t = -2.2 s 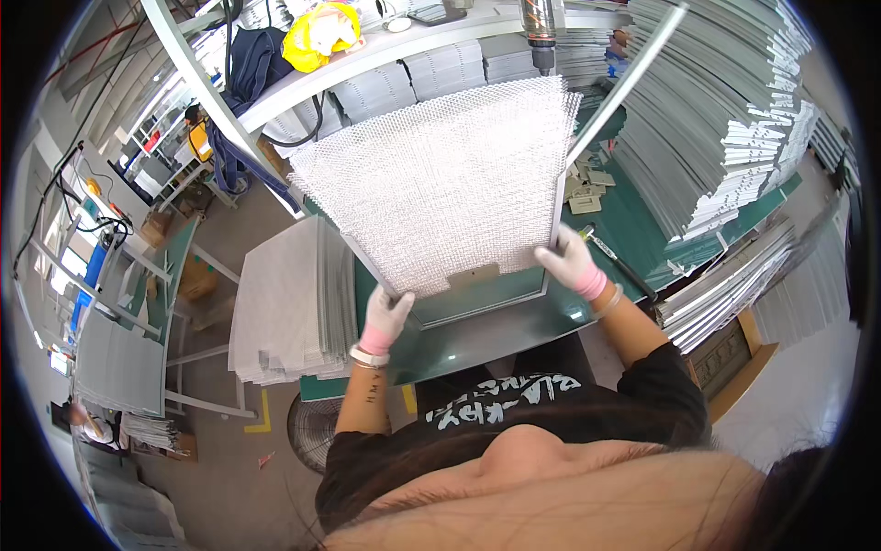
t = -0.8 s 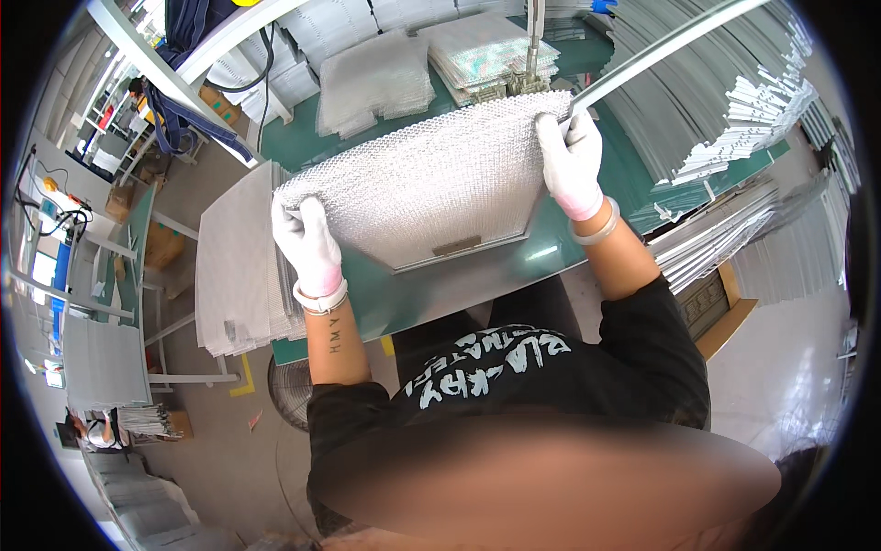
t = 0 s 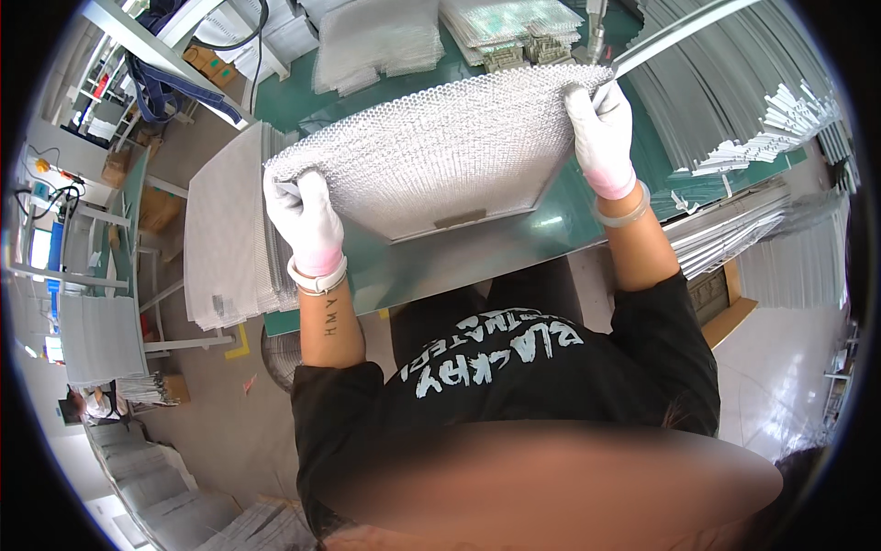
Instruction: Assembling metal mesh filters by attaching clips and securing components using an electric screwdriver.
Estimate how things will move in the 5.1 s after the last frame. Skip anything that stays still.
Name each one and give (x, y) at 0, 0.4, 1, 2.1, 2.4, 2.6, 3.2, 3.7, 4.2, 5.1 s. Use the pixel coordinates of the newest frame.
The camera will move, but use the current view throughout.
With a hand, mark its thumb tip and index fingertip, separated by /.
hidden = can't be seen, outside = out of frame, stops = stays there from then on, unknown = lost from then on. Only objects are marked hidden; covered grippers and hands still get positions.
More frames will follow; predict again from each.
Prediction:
aluminum-framed mesh filter: (440, 158) (442, 157) (446, 159) (487, 284) (499, 312) (492, 307) (451, 179) (444, 185) (437, 165) (413, 189)
left hand: (305, 170)/(297, 156) (370, 201)/(314, 186) (299, 182)/(290, 153) (349, 352)/(425, 287) (449, 302)/(475, 248) (454, 289)/(479, 239) (339, 220)/(334, 201) (332, 218)/(320, 205) (316, 190)/(308, 171) (337, 162)/(268, 173)
right hand: (563, 84)/(561, 75) (506, 181)/(556, 122) (574, 113)/(566, 84) (615, 263)/(608, 249) (613, 331)/(612, 314) (627, 317)/(616, 296) (584, 116)/(573, 112) (568, 128)/(564, 120) (550, 106)/(534, 38) (473, 123)/(384, 119)

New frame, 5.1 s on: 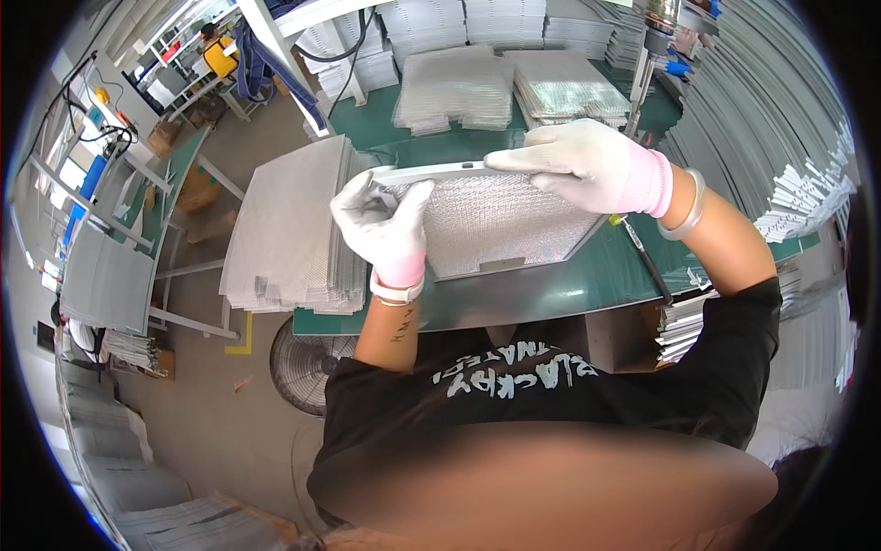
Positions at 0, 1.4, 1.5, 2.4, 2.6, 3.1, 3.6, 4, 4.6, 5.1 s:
aluminum-framed mesh filter: (493, 220) (493, 220) (495, 220) (490, 214) (480, 193) (470, 202) (477, 192) (474, 190) (471, 193) (465, 191)
small mallet with yellow-green tip: (641, 252) (641, 252) (641, 252) (641, 252) (641, 252) (669, 236) (640, 238) (725, 178) (673, 238) (625, 219)
left hand: (429, 186)/(367, 176) (403, 186)/(376, 172) (404, 191)/(376, 177) (404, 195)/(378, 173) (369, 158)/(352, 131) (569, 195)/(583, 188) (559, 184)/(563, 170) (562, 192)/(560, 175) (566, 197)/(552, 180) (560, 196)/(541, 180)
right hand: (549, 178)/(488, 159) (478, 175)/(462, 149) (464, 185)/(445, 162) (513, 160)/(495, 121) (637, 194)/(640, 172) (647, 273)/(654, 256) (602, 271)/(593, 255) (706, 235)/(718, 183) (638, 276)/(674, 247) (617, 270)/(625, 228)

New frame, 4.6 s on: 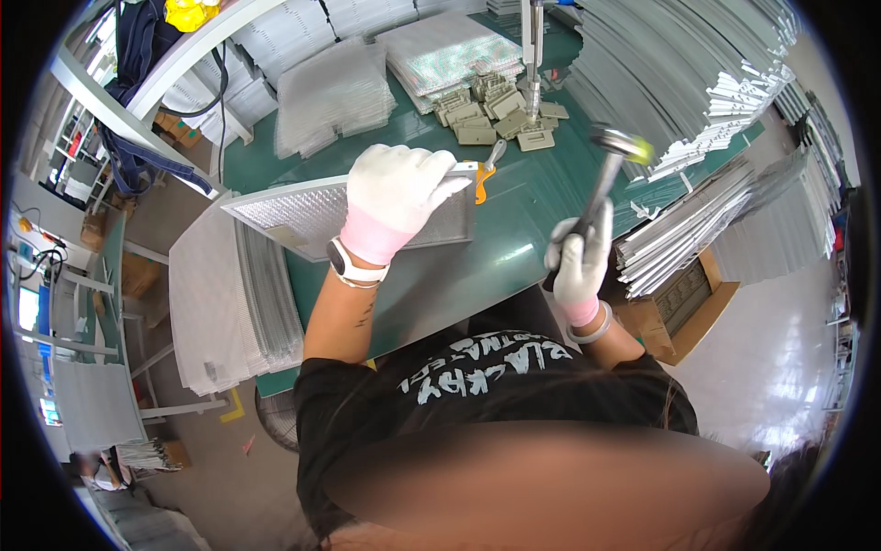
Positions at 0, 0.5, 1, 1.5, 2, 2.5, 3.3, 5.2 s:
aluminum-framed mesh filter: (355, 216) (347, 217) (340, 220) (342, 222) (364, 203) (366, 182) (364, 173) (402, 278)
small mallet with yellow-green tip: (596, 197) (532, 192) (635, 98) (554, 183) (551, 213) stops
orange electric screwdriver with gray screw feeder: (533, 17) (533, 17) (533, 17) (533, 17) (533, 17) outside (449, 17) (578, 34)
left hand: (460, 183)/(438, 170) (454, 185)/(426, 175) (472, 164)/(443, 167) (470, 173)/(447, 179) (501, 168)/(476, 175) (504, 141)/(486, 138) (506, 155)/(498, 146) (423, 365)/(428, 362)
right hand: (570, 238)/(604, 196) (545, 239)/(540, 193) (638, 178)/(641, 101) (584, 226)/(563, 175) outside outside outside unknown

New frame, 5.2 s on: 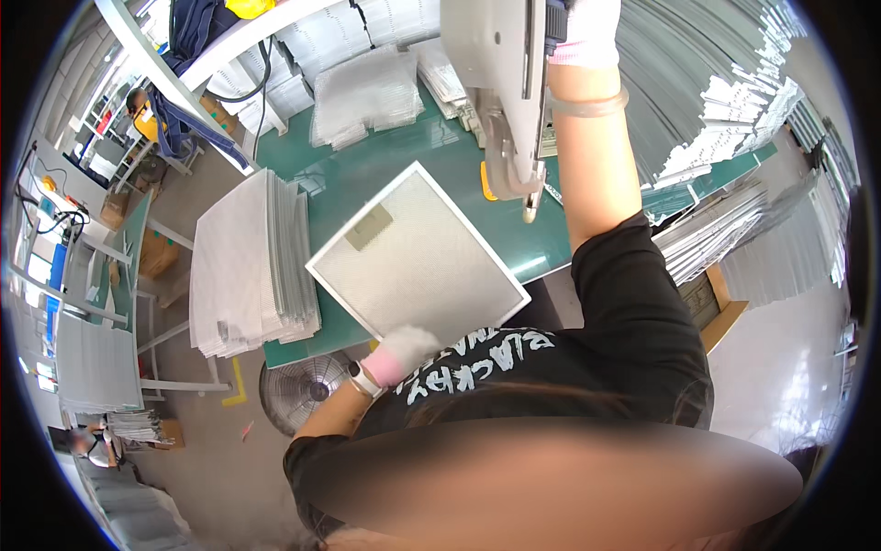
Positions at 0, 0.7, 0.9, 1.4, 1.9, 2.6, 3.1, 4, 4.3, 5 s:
aluminum-framed mesh filter: (417, 264) (433, 290) stops
orange electric screwdriver with gray screw feeder: (544, 25) (517, 76) (500, 81) (522, 76) (525, 76) (523, 77) (540, 69) (542, 44) (561, 41) (549, 77)
left hand: (429, 351)/(435, 349) (390, 168)/(416, 121) (422, 168)/(402, 120) (397, 166)/(409, 120) (445, 160)/(424, 120) (455, 161)/(425, 124) (473, 165)/(436, 118) (388, 162)/(443, 133) (388, 163)/(431, 138) (399, 178)/(437, 156)
right hand: outside (545, 12)/(508, 16) (530, 19)/(491, 19) (545, 7)/(513, 14) (550, 21)/(521, 25) (549, 8)/(530, 4) outside outside outside (563, 17)/(549, 8)

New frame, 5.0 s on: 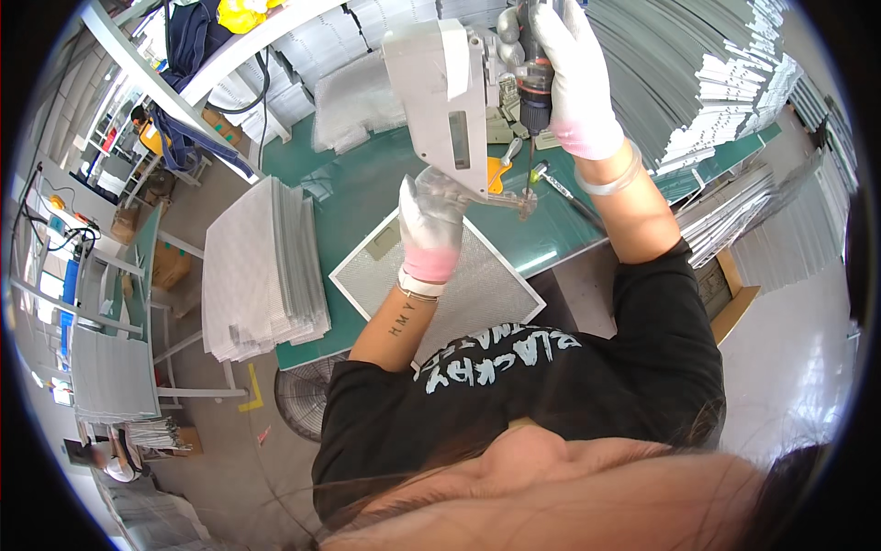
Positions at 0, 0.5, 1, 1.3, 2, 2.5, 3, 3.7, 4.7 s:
aluminum-framed mesh filter: (438, 282) (438, 282) (438, 282) (438, 282) (420, 231) (433, 252) (482, 322) (477, 291) (476, 291)
orange electric screwdriver with gray screw feeder: (531, 66) (532, 111) (535, 120) (569, 107) hidden hidden (590, 85) stops
left hand: (397, 176)/(434, 153) (470, 131)/(419, 71) (440, 105)/(404, 53) (389, 151)/(406, 111) (345, 167)/(336, 169) (368, 201)/(352, 187) (483, 327)/(464, 325) (467, 276)/(447, 257) (458, 277)/(443, 260)
right hand: (536, 5)/outside (532, 107)/(522, 77) (536, 113)/(528, 76) (594, 51)/(574, 39) (558, 33)/outside (552, 257)/(559, 212) (568, 312)/(543, 291) (546, 283)/(536, 259) (541, 282)/(532, 261)

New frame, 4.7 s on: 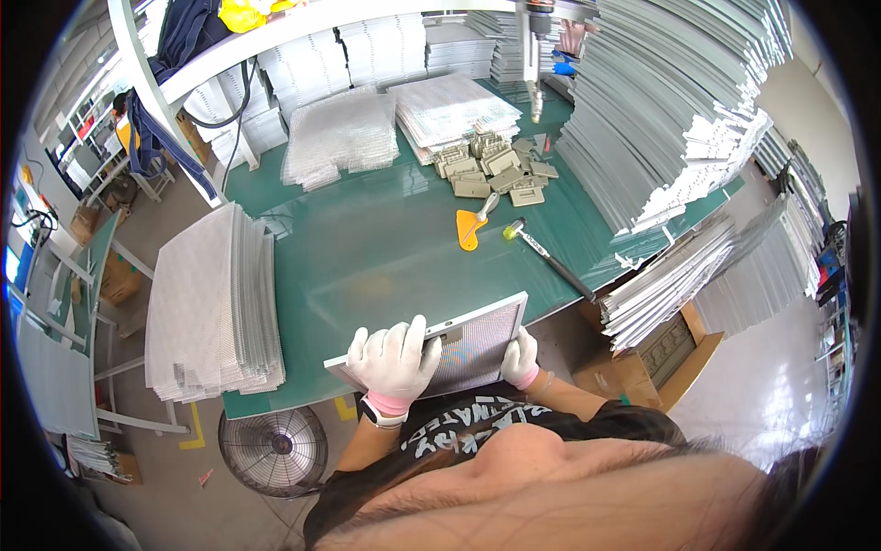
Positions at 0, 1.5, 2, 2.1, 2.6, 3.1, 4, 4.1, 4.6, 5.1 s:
aluminum-framed mesh filter: (447, 351) (445, 359) (442, 357) (439, 358) (430, 367) stops
orange electric screwdriver with gray screw feeder: (537, 19) (525, 10) (552, 93) (550, 126) (546, 269) (576, 282) (560, 275) (557, 275) (560, 256) (553, 252)
left hand: (432, 337)/(418, 319) (425, 336)/(420, 318) (428, 336)/(416, 315) (429, 340)/(411, 312) (451, 360)/(464, 305) (510, 375)/(524, 350) (517, 339)/(519, 342) (516, 326)/(518, 335) (557, 311)/(554, 317) (609, 367)/(611, 368)
right hand: (513, 342)/(504, 321) outside (575, 47)/(535, 23) (571, 112)/(521, 93) (557, 297)/(511, 268) (606, 300)/(564, 312) (595, 292)/(538, 296) (586, 293)/(530, 293) (562, 291)/(515, 277) (547, 295)/(511, 275)

